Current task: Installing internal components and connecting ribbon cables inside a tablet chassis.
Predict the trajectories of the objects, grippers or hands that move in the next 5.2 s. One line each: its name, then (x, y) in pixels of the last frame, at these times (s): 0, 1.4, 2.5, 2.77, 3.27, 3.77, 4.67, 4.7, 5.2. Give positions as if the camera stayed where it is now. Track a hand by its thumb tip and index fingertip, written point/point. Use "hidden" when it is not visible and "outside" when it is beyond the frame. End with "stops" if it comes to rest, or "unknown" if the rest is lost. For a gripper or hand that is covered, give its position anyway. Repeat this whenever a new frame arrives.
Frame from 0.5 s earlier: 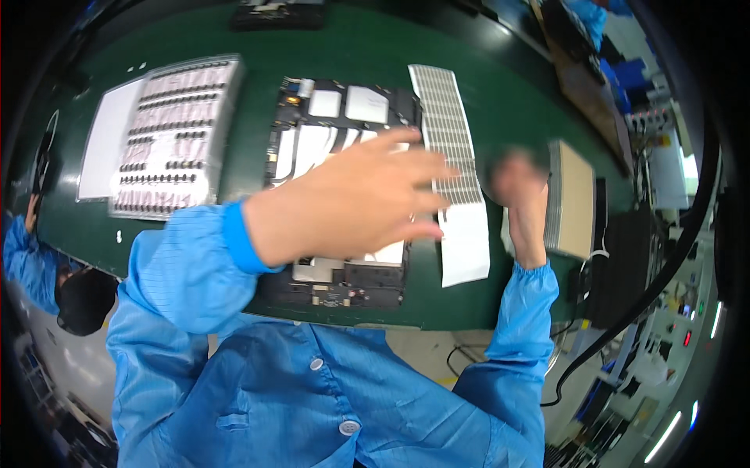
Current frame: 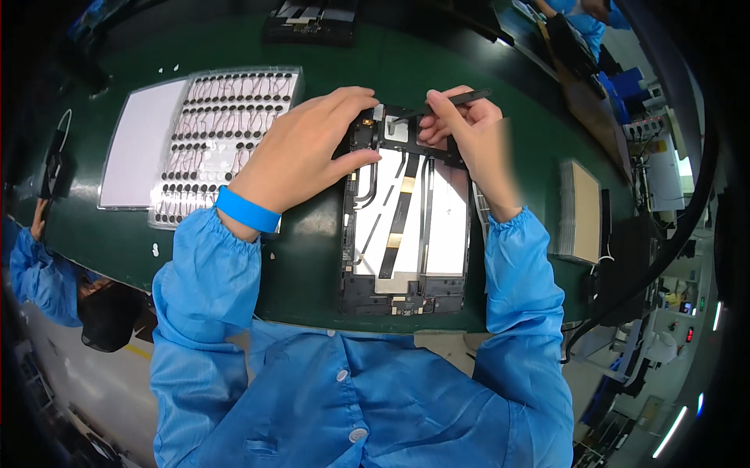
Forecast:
black tweezers: (443, 104) (508, 214) (473, 118) (473, 118) (494, 118) (494, 127) (265, 81) (261, 77) (261, 103)
small grey adhesive strip: hidden (470, 229) (428, 135) (435, 139) hidden hidden hidden hidden hidden
left hand: (371, 152)/(371, 104) (466, 268)/(470, 246) (412, 154)/(420, 138) (418, 154)/(428, 139) (424, 164)/(432, 140) (424, 166)/(436, 136) (232, 144)/(230, 139) (232, 144)/(229, 138) (217, 144)/(217, 129)
right hand: (430, 94)/(428, 104) (501, 212)/(495, 210) (468, 108)/(457, 116) (467, 108)/(457, 116) (483, 110)/(472, 101) (486, 120)/(474, 109) (248, 101)/(236, 90) (249, 106)/(236, 94) (278, 123)/(243, 123)

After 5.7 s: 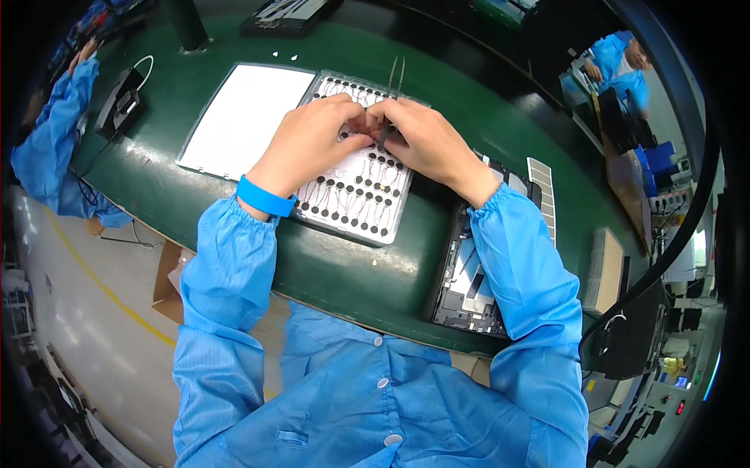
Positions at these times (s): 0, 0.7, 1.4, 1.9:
small round vibration motor with wires: (367, 128) (365, 119) (363, 109) (364, 109)
left hand: (366, 141)/(359, 133) (359, 124)/(357, 117) (358, 120)/(354, 112) (356, 109)/(355, 104)
right hand: (387, 138)/(373, 121) (375, 117)/(382, 98) (374, 114)/(379, 96) (371, 106)/(381, 98)

